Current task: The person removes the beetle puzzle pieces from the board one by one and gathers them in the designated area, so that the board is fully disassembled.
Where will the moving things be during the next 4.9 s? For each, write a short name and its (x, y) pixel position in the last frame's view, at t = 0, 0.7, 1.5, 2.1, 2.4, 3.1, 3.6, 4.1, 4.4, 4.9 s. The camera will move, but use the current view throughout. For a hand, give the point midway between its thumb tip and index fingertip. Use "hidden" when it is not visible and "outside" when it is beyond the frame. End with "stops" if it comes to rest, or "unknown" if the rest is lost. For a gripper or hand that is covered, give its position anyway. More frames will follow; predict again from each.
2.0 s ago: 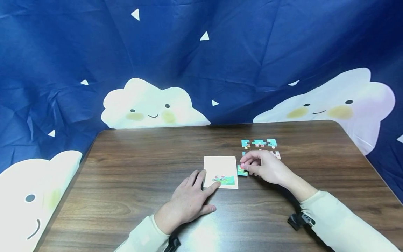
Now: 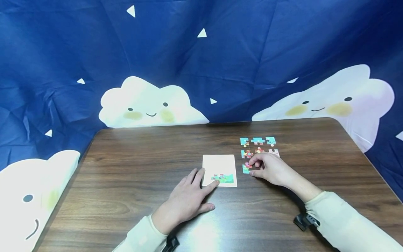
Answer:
green edge puzzle piece: (219, 178) (219, 178) (219, 178) (220, 178) (219, 178) (220, 178) (222, 175) (235, 169) (245, 167) (260, 169)
left hand: (221, 193) (224, 193) (231, 193) unknown
right hand: (253, 171) (251, 168) (228, 172) (226, 174) (226, 174) (226, 175) (228, 171) (243, 165) (253, 164) (268, 165)

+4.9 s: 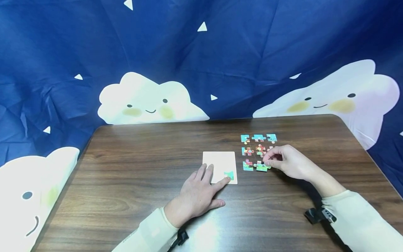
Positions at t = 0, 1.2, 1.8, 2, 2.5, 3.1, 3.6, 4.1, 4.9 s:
turquoise and green corner puzzle piece: (229, 175) (229, 175) (229, 175) (229, 175) (229, 175) (229, 176) (228, 175) (229, 175) (237, 169)
right hand: (269, 162) (270, 165) (269, 164) (266, 164) (241, 167) (233, 171) (233, 171) (235, 169) (243, 163)

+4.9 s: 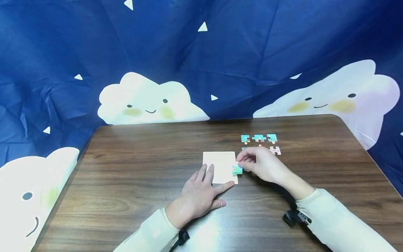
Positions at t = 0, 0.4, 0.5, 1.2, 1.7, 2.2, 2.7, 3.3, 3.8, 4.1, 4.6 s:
turquoise and green corner puzzle piece: (237, 169) (249, 166) (252, 166) (272, 165) (279, 166) (279, 165) (278, 165) (278, 165) (278, 165) (278, 165) hidden
right hand: (243, 163) (256, 162) (259, 161) (278, 160) (284, 161) (285, 159) (285, 166) stops

